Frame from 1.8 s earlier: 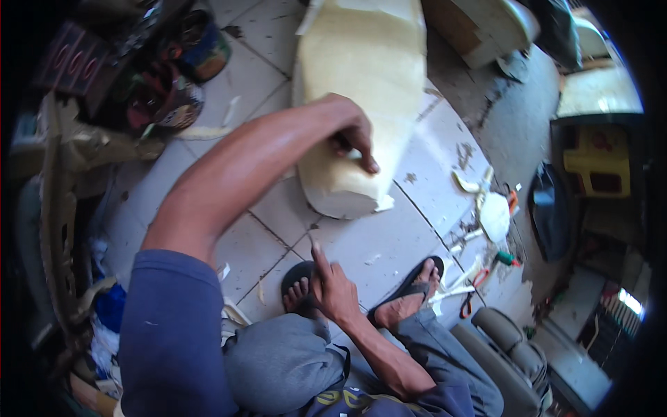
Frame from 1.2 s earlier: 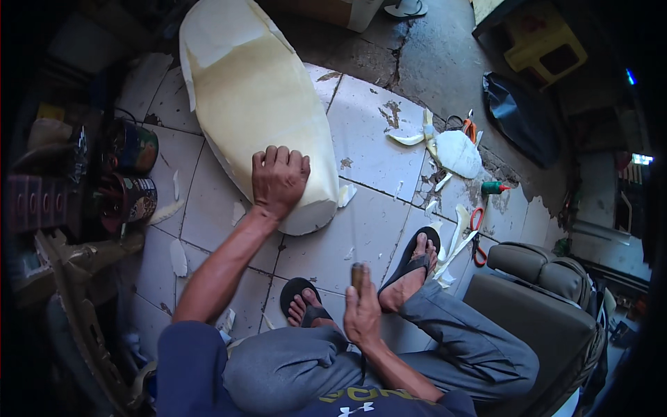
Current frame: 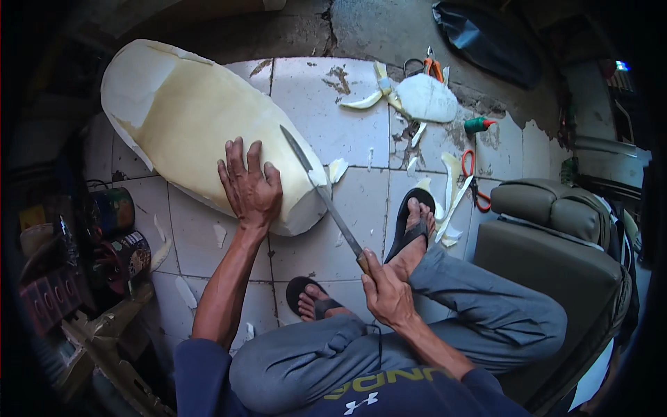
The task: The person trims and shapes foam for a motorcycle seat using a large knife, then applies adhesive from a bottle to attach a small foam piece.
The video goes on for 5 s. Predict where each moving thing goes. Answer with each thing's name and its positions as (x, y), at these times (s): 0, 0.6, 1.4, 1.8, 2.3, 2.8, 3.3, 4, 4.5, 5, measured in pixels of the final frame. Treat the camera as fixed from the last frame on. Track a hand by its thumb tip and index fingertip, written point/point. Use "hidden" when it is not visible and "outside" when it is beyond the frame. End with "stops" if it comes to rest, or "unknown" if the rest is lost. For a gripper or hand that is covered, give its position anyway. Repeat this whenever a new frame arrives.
yellow and white foam motorcycle seat: (211, 133) (211, 135) (216, 139) (216, 137) (214, 138) (218, 138) stops
large knife with wooden handle: (332, 210) (334, 207) (301, 166) (294, 159) (294, 160) (294, 158) (294, 169) (293, 166) (307, 179) (313, 188)
left hand: (263, 168)/(252, 145) (265, 170)/(253, 147) (277, 167)/(262, 135) (283, 168)/(272, 137) (289, 168)/(276, 139) (289, 168)/(275, 137) (285, 172)/(274, 141) (283, 169)/(270, 135) stops
right hand: (360, 270)/(362, 242) (358, 253)/(361, 225) (325, 224)/(330, 195) (317, 217)/(320, 188) (316, 219)/(321, 190) (316, 221)/(321, 192) (316, 234)/(321, 205) (317, 231)/(321, 203) (330, 243)/(333, 217) (332, 238)/(335, 213)

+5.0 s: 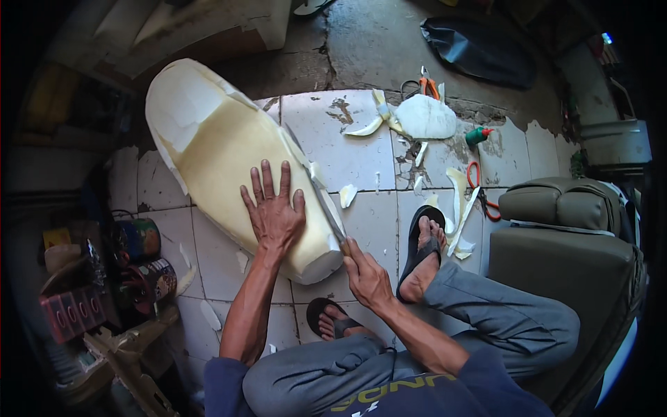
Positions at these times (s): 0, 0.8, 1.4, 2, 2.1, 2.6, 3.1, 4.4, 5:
yellow and white foam motorcycle seat: (240, 169) (235, 174) (229, 195) (227, 165) (228, 166) stops
large knife with wooden handle: (326, 211) (369, 174) (292, 198) (281, 210) (283, 213) (243, 194) (246, 198) (244, 212) (240, 220)
left hand: (298, 195)/(284, 164) (301, 206)/(281, 169) (259, 270)/(244, 252) (166, 234)/(149, 234) (163, 234)/(146, 235) (163, 241)/(147, 241) stops
right hand: (347, 256)/(349, 233) (382, 217)/(369, 223) (346, 242)/(336, 218) (318, 253)/(318, 223) (318, 259)/(318, 231) (279, 242)/(279, 214) (277, 243)/(275, 213) (282, 255)/(276, 227) (278, 260)/(270, 233)

